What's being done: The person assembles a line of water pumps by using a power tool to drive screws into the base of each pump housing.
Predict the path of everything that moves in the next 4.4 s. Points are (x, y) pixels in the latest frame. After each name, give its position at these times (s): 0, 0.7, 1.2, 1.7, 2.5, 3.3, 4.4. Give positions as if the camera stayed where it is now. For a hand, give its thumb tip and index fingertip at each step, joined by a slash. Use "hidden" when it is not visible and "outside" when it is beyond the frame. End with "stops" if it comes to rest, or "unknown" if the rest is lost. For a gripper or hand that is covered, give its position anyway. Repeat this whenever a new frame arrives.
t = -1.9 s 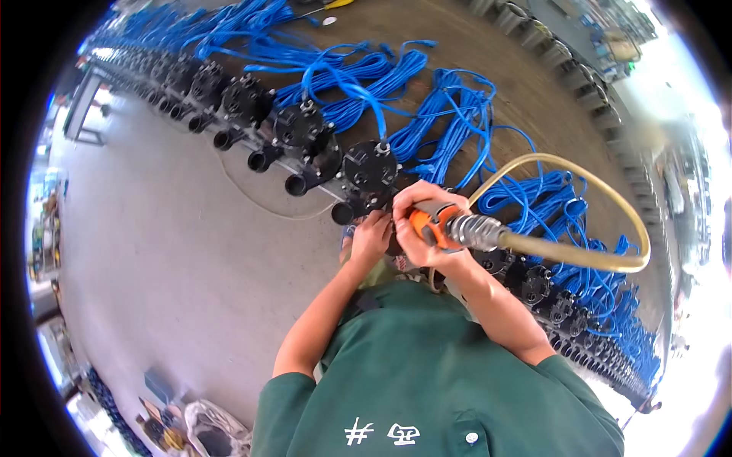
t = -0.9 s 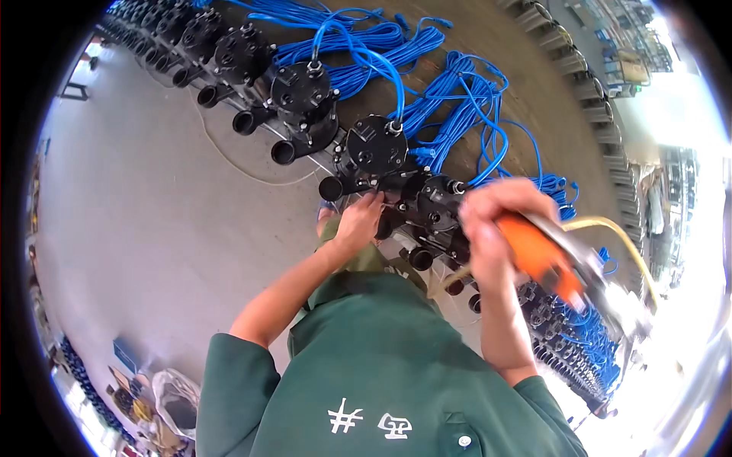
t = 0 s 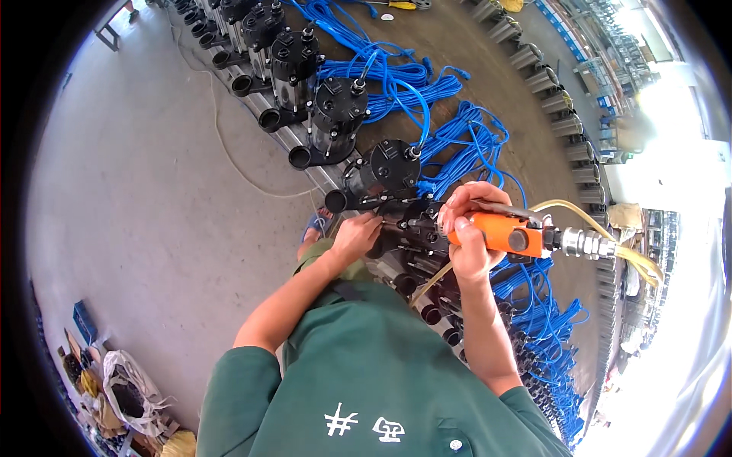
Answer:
orange pneumatic screwdriver with yellow air hose: (503, 233) (469, 234) (509, 308) (560, 307) (513, 264) (488, 218) (532, 292)
left hand: (380, 229)/(381, 220) (377, 226)/(382, 216) (426, 170)/(422, 166) (409, 218)/(412, 219) (408, 201)/(414, 207) (393, 202)/(394, 198) (409, 248)/(418, 251)
right hand: (458, 219)/(467, 183) (426, 228)/(437, 199) (481, 269)/(498, 262) (522, 276)/(546, 278) (490, 233)/(504, 228) (463, 191)/(477, 179) (507, 284)/(525, 251)

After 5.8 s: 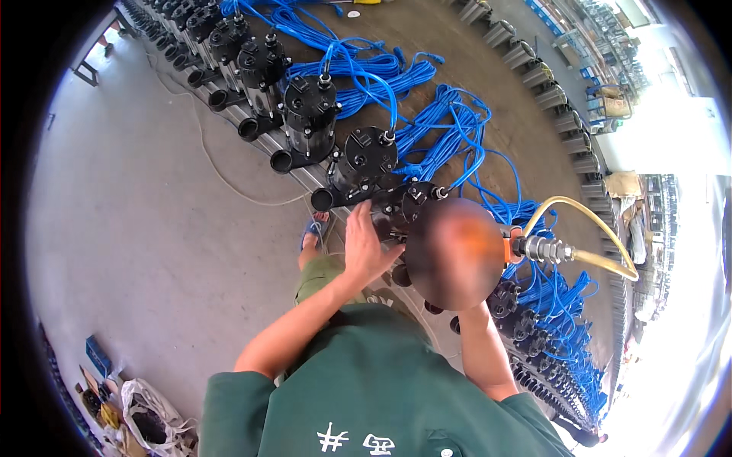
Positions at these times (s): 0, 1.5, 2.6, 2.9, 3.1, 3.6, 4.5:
orange pneumatic screwdriver with yellow air hose: (486, 243) (504, 203) (529, 225) (475, 175) (476, 171) (511, 254) (516, 267)
left hand: (397, 242)/(370, 203) (394, 237)/(375, 189) (397, 242)/(391, 184) (400, 246)/(396, 193) (401, 246)/(397, 194) (402, 242)/(398, 190) (385, 237)/(371, 209)
right hand: (446, 232)/(455, 213) (478, 188)/(489, 176) (487, 196)/(505, 176) (442, 159)/(457, 147) (443, 156)/(454, 142) (474, 234)/(493, 214) (482, 250)/(497, 223)

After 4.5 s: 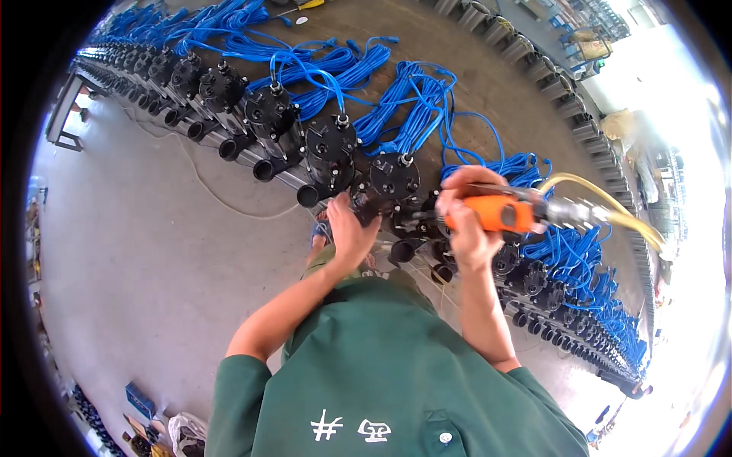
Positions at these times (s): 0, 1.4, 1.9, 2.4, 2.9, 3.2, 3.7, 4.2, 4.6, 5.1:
orange pneumatic screwdriver with yellow air hose: (495, 213) (521, 243) (531, 270) (564, 250) (528, 231) (525, 234) (512, 215) (502, 217) (496, 169) (506, 164)
left hand: (377, 218)/(356, 193) (412, 226)/(414, 222) (431, 203)/(436, 203) (432, 218)/(433, 224) (431, 219)/(434, 220) (408, 207)/(412, 209) (407, 212)/(406, 210) (417, 196)/(416, 192) (448, 149)/(444, 150) (415, 204)/(425, 202)
right hand: (455, 203)/(463, 172) (494, 223)/(500, 206) (491, 237)/(509, 227) (525, 226)/(541, 226) (504, 205)/(515, 207) (503, 208)/(518, 205) (480, 189)/(495, 184) (470, 188)/(479, 183) (464, 161)/(470, 152) (475, 159)/(484, 145)

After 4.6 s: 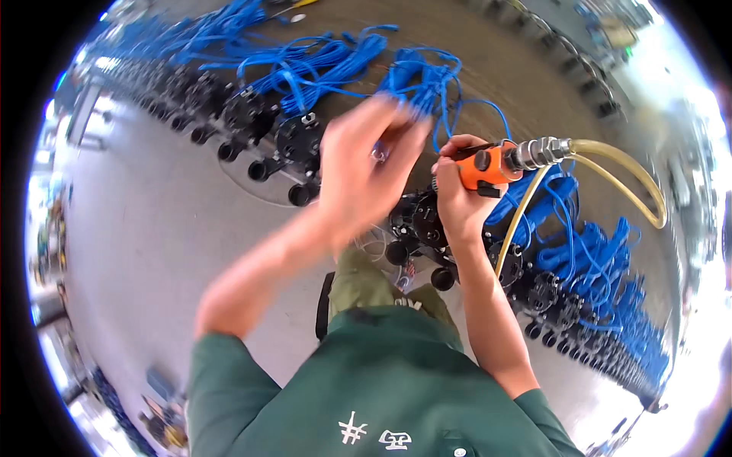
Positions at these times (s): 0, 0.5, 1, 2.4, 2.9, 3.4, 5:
orange pneumatic screwdriver with yellow air hose: (484, 167) (494, 160) (497, 168) (565, 269) (565, 266) (545, 249) (509, 198)
left hand: (413, 148)/(410, 150) (412, 206)/(426, 203) (406, 203)/(421, 201) (433, 243)/(441, 243) (435, 239)/(443, 236) (432, 242)/(441, 240) (429, 238)/(401, 218)
right hand: (444, 159)/(450, 148) (457, 156)/(466, 138) (460, 162)/(467, 141) (531, 247)/(540, 208) (538, 257)/(541, 225) (512, 242)/(515, 219) (488, 192)/(492, 186)

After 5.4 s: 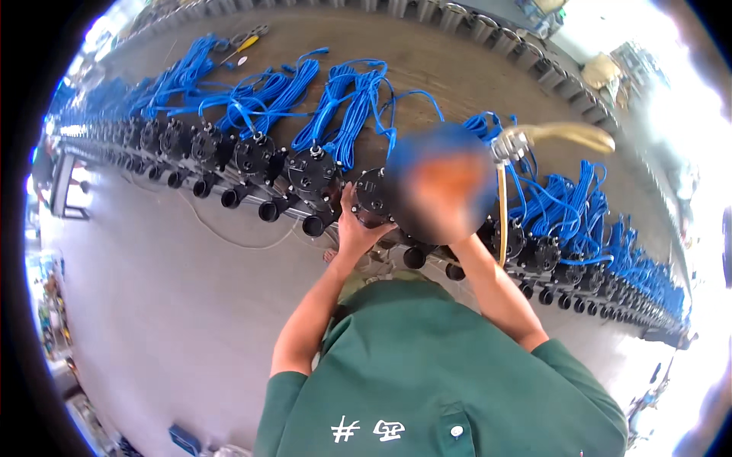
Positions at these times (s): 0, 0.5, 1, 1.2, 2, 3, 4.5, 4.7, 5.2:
orange pneumatic screwdriver with yellow air hose: (452, 175) (438, 193) (395, 134) (396, 140) (516, 201) (552, 258) (539, 214) (537, 208) (537, 199)
left hand: (392, 224)/(348, 184) (397, 223)/(362, 182) (400, 231)/(373, 186) (401, 231)/(374, 187) (405, 239)/(402, 233) (424, 252)/(419, 251) (438, 223)/(439, 224) (438, 220)/(439, 222) (443, 223)/(442, 223)
right hand: (414, 177)/(414, 165) (404, 201)/(405, 181) (369, 137)/(371, 122) (369, 140)/(369, 127) (474, 204)/(478, 187) (505, 238)/(511, 220) (506, 199)/(518, 194) (503, 193)/(517, 186) (503, 188)/(519, 180)

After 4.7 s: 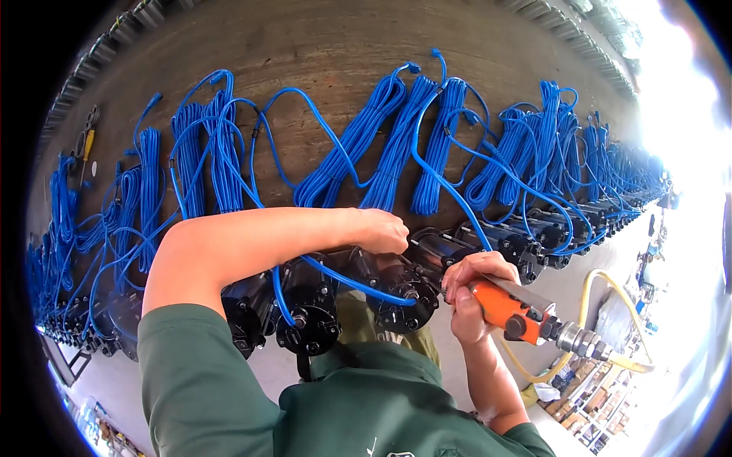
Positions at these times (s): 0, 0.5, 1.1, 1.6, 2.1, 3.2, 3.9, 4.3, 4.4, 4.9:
orange pneumatic screwdriver with yellow air hose: (508, 310) (507, 302) (537, 366) (533, 340) (527, 310) (498, 308) (504, 403) (439, 321) (436, 312) (416, 289)
left hand: (382, 251)/(384, 249) (389, 252)/(388, 249) (384, 250)/(386, 249) (386, 247)/(391, 249) (391, 255)/(392, 252) (341, 258)/(345, 251) (359, 263)/(355, 257) (358, 252)/(356, 246) (354, 228)/(353, 223) (359, 321)/(350, 313)
right hand: (456, 289)/(476, 265) (456, 285)/(477, 259) (489, 341)/(520, 322) (483, 318)/(514, 281) (484, 296)/(510, 257) (448, 286)/(462, 265) (444, 370)/(458, 354) (386, 304)/(383, 294) (383, 298)/(379, 288) (363, 295)/(357, 275)

